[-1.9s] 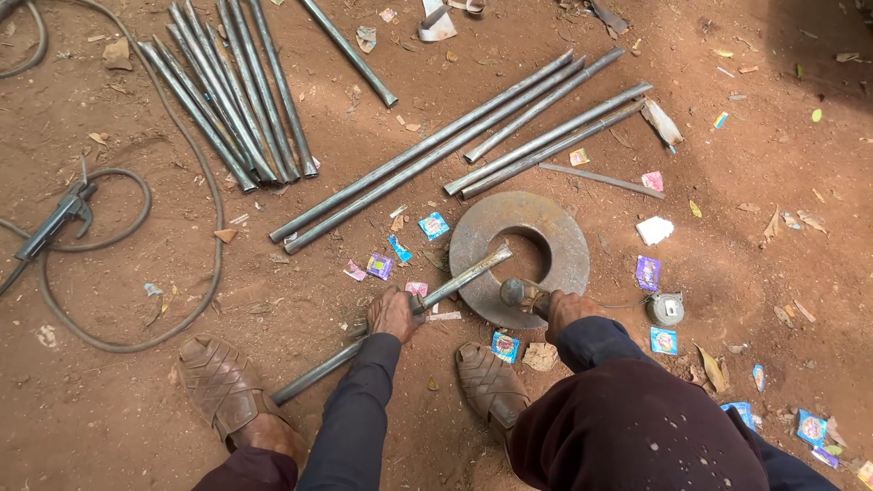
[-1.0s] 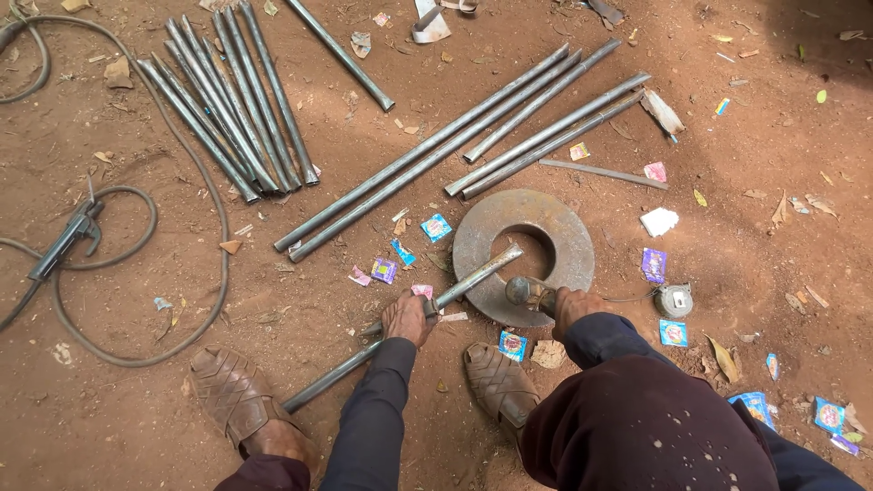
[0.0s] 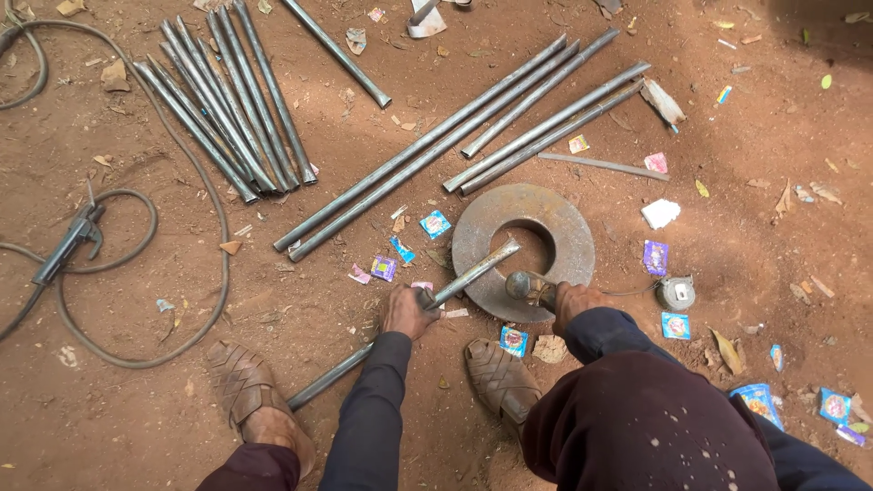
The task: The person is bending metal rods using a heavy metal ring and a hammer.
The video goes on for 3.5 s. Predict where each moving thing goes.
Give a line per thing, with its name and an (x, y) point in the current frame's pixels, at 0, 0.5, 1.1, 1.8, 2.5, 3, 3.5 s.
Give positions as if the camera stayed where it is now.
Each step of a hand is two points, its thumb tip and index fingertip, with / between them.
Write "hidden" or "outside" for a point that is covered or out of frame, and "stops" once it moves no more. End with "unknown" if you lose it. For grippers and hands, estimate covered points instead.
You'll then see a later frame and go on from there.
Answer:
hammer: (532, 288) (536, 290) (538, 290) (538, 293) (540, 284) (500, 244) (567, 323)
steel chisel: (417, 296) (421, 259) (424, 258) (426, 257) (461, 265) (454, 261) (417, 318)
left hand: (439, 309)/(428, 305) (433, 247)/(432, 260) (434, 246)/(438, 252) (437, 246)/(441, 255) (474, 256)/(468, 271) (474, 240)/(473, 245) (432, 320)/(415, 317)
right hand: (563, 308)/(572, 299) (561, 320)/(572, 301) (565, 321)/(574, 302) (564, 337)/(571, 317) (538, 328)/(546, 296) (511, 288)/(505, 258) (585, 354)/(588, 331)

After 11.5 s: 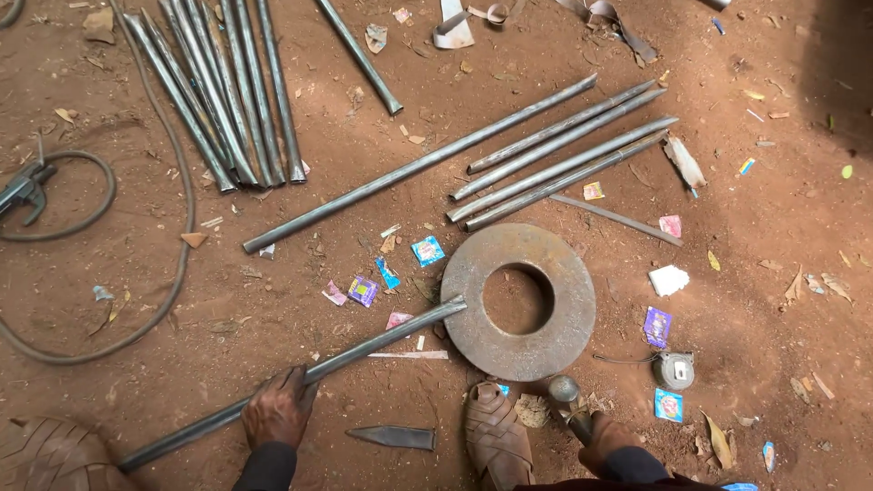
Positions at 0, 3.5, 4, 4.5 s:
hammer: (570, 405) hidden hidden (586, 413)
steel chisel: (393, 436) (425, 241) (423, 246) (432, 244)
long steel rod: (292, 385) (367, 348) stops
left hand: (313, 383)/(300, 369) (438, 220)/(437, 247) (433, 222)/(437, 251) (453, 233)/(442, 258)

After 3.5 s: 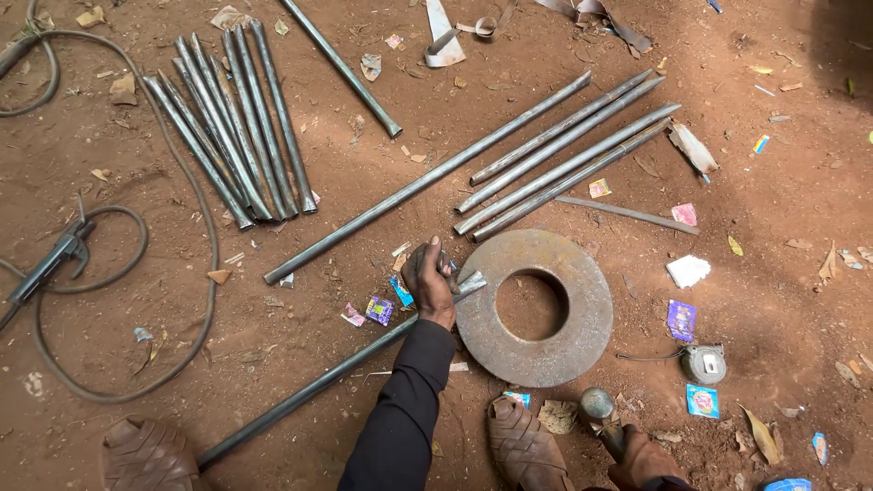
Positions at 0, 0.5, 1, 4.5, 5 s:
steel chisel: (424, 261) (423, 265) (432, 262) (445, 269) (445, 268)
left hand: (433, 239)/(435, 266) (429, 241)/(436, 270) (451, 250)/(442, 275) (455, 252)/(459, 276) (458, 254)/(461, 270)

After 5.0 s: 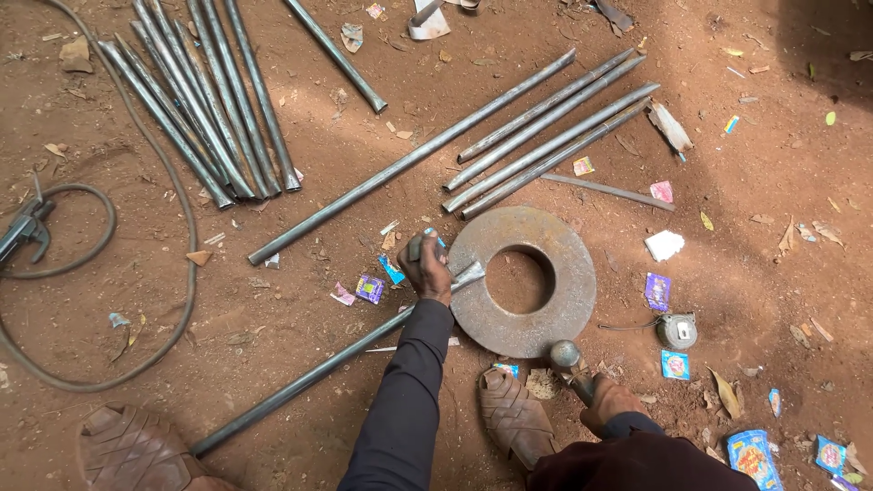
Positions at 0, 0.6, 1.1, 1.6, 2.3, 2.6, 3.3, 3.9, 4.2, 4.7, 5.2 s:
hammer: hidden (579, 286) (507, 226) (548, 319) (543, 315) (543, 316) (543, 315) (547, 315) stops
steel chisel: (417, 250) (458, 253) (440, 250) (312, 351) (404, 296) (404, 299) (385, 310) (381, 307) (373, 309) stops
long steel rod: (338, 360) (338, 360) (338, 360) (278, 391) (366, 340) (374, 334) (382, 332) (391, 318) (357, 338) (352, 341) (377, 326)
left hand: (431, 235)/(434, 251) (472, 247)/(467, 262) (460, 241)/(449, 252) (327, 367)/(328, 356) (422, 310)/(413, 304) (420, 311)/(408, 303) (412, 305)/(410, 304) (407, 299)/(405, 305) (399, 302)/(401, 302) stops

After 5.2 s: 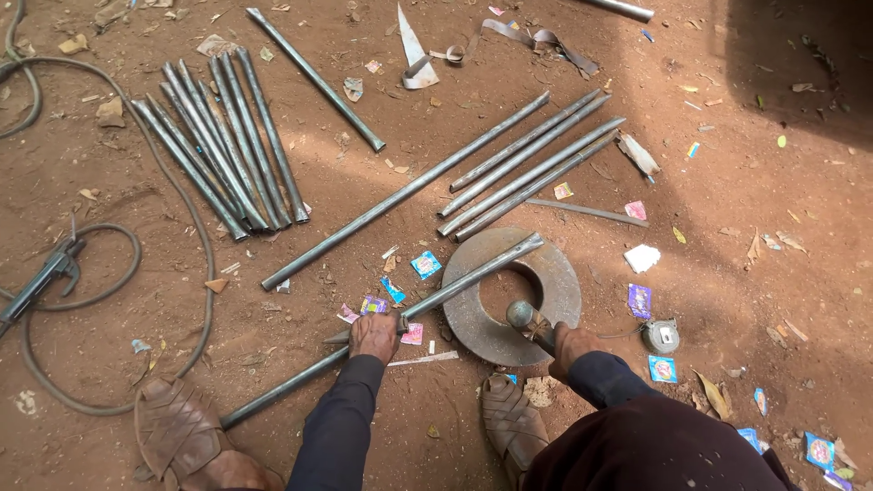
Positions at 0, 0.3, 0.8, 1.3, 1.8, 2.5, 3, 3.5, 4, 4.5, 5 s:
hammer: (532, 325) (530, 323) (528, 327) (522, 335) (521, 358) (520, 333) (535, 328) (539, 333) (554, 294) (572, 283) (569, 286)
steel chisel: (366, 331) (366, 330) (388, 324) (406, 314) stops
long steel rod: (368, 340) (369, 336) (373, 335) (375, 341) (374, 337) (375, 335) (388, 328) (381, 331) (384, 326) (379, 333) (385, 328)
left hand: (388, 325)/(393, 321) (388, 326)/(395, 315) (396, 326)/(394, 320) (426, 318)/(414, 324) (423, 319)/(413, 319) (418, 315)/(413, 306) (412, 318)/(407, 303) (423, 310)/(410, 311) (422, 315)/(410, 307) (419, 318)/(409, 303) (419, 317)/(407, 300)
right hand: (558, 361)/(565, 339) (554, 361)/(565, 338) (557, 357)/(563, 339) (553, 365)/(559, 347) (567, 368)/(558, 334) (573, 344)/(568, 334) (576, 349)/(568, 335) (567, 363)/(561, 337) (559, 340)/(570, 309) (564, 319)/(584, 299) (562, 324)/(580, 303)

